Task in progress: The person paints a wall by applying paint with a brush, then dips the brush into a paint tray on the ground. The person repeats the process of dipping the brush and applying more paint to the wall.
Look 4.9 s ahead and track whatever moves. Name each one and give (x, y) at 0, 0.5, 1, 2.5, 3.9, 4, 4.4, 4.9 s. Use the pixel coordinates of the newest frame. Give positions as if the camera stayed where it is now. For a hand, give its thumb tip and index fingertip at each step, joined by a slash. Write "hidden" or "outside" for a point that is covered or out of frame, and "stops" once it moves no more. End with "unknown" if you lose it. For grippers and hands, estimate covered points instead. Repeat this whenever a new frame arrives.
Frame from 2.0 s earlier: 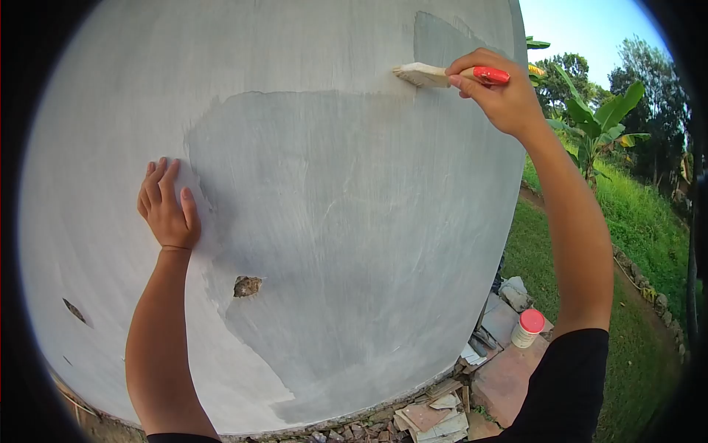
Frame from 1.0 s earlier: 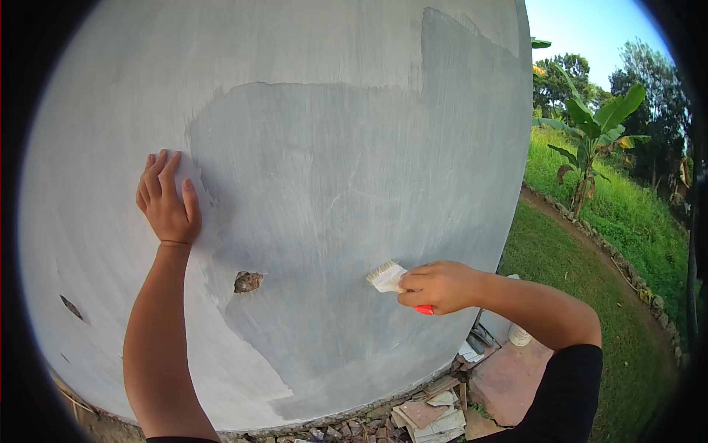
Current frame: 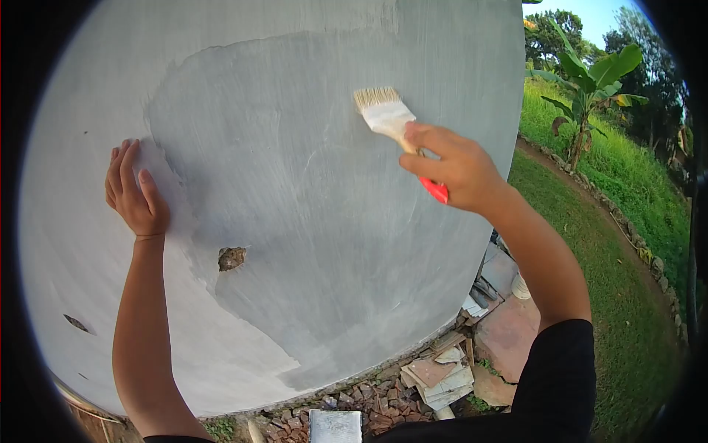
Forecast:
paintbrush with red-tipped wooden handle: (406, 138) (443, 73) (394, 330) outside (400, 405) (422, 380) (475, 267) (424, 81)
left hand: (141, 169)/(135, 140) (142, 167)/(134, 140) (137, 163)/(120, 139) outside (265, 435)/(263, 431) (256, 421)/(253, 417) (187, 341)/(187, 331) (107, 110)/(103, 87)
right hand: (421, 167)/(409, 162) (448, 97)/(442, 91) (398, 346)/(394, 343) outside (414, 401)/(409, 400) (439, 378)/(433, 376) (497, 257)/(492, 254) (430, 107)/(428, 89)

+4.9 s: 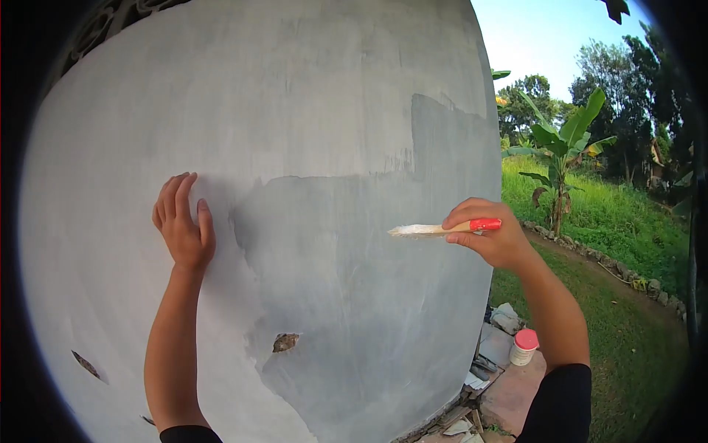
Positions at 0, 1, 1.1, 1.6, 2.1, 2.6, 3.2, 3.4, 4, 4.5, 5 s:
paintbrush with red-tipped wooden handle: (445, 228) (432, 198) (431, 144) (432, 97) (431, 111) (431, 181) (426, 239) (429, 111) (425, 151) (421, 153) (424, 110)
right hand: (448, 244)/(447, 233) (440, 209)/(439, 203) (435, 146)/(435, 142) (436, 103)/(435, 98) (435, 113)/(433, 109) (437, 189)/(437, 185) (435, 250)/(432, 247) (424, 121)/(425, 119) (421, 148)/(422, 148) (424, 145)/(426, 147) (426, 104)/(427, 104)

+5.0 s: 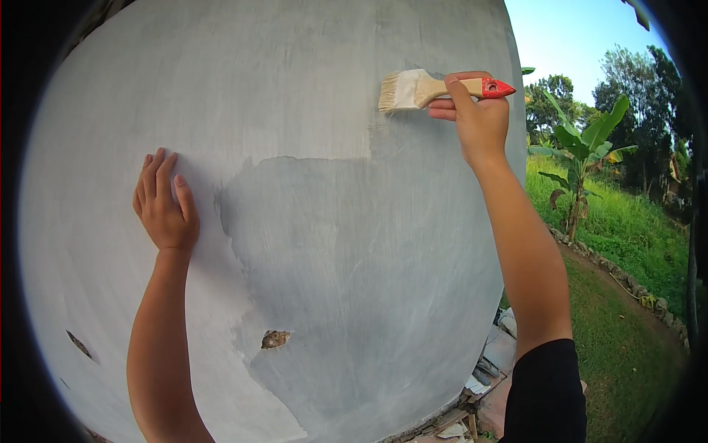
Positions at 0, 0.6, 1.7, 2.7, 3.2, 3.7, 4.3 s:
paintbrush with red-tipped wooden handle: (444, 89) (452, 50) (453, 61) (425, 75) (433, 189) (426, 234) (448, 234)
right hand: (446, 81)/(448, 83) (459, 38)/(457, 40) (445, 69)/(446, 61) (431, 82)/(429, 78) (437, 194)/(434, 191) (437, 237)/(428, 232) (457, 232)/(453, 231)

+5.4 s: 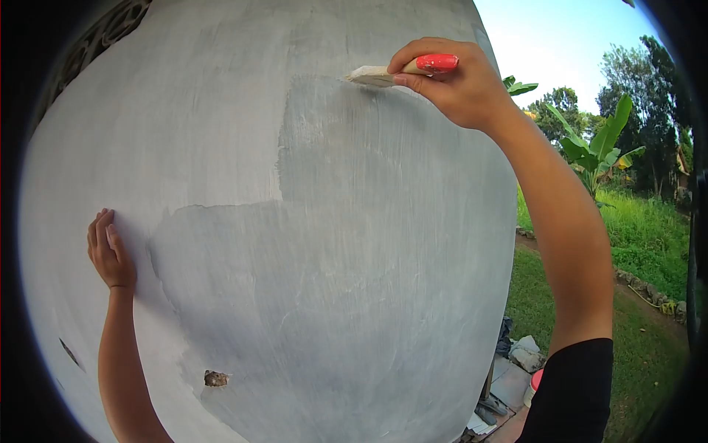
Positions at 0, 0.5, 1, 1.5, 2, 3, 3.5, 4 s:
paintbrush with red-tipped wooden handle: (399, 72) (357, 51) (475, 85) (533, 101) (508, 98) (479, 95) (469, 191) (417, 390)
left hand: (108, 227)/(109, 212) (108, 227)/(109, 212) (109, 230)/(106, 213) (109, 228)/(106, 212) (108, 230)/(108, 215) (106, 228)/(106, 215) (105, 228)/(106, 214) (100, 325)/(111, 308)
right hand: (397, 80)/(397, 72) (358, 51)/(363, 50) (479, 85)/(476, 81) (533, 101)/(531, 99) (508, 95)/(511, 95) (483, 111)/(481, 103) (476, 199)/(475, 194) (426, 404)/(420, 405)

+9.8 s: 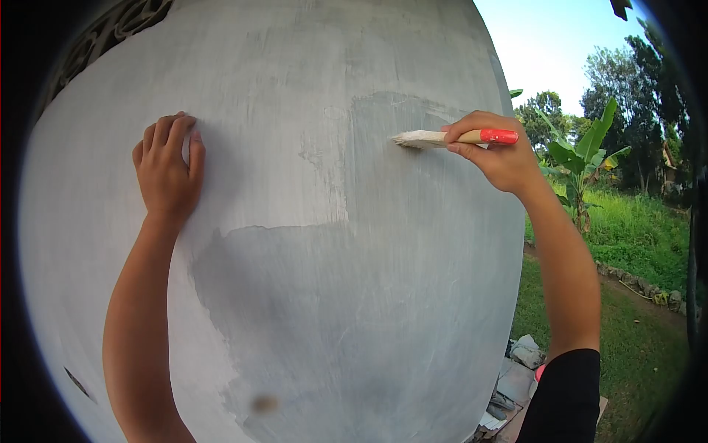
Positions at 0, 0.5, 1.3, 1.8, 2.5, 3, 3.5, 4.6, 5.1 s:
paintbrush with red-tipped wooden handle: (454, 137) (473, 116) (476, 141) (496, 147) (503, 155) (515, 155) (538, 138) (540, 152) (540, 136)
left hand: (190, 136)/(188, 122) (191, 137)/(188, 123) (190, 136)/(184, 122) (187, 135)/(184, 121) (184, 133)/(181, 119) (182, 136)/(176, 119) (179, 137)/(173, 121) (172, 138)/(168, 121) (173, 137)/(168, 122)
right hand: (452, 140)/(449, 131) (473, 130)/(472, 127) (480, 145)/(480, 138) (494, 151)/(491, 145) (505, 155)/(503, 151) (511, 155)/(509, 153) (531, 143)/(530, 136) (538, 156)/(539, 151) (537, 144)/(537, 138)

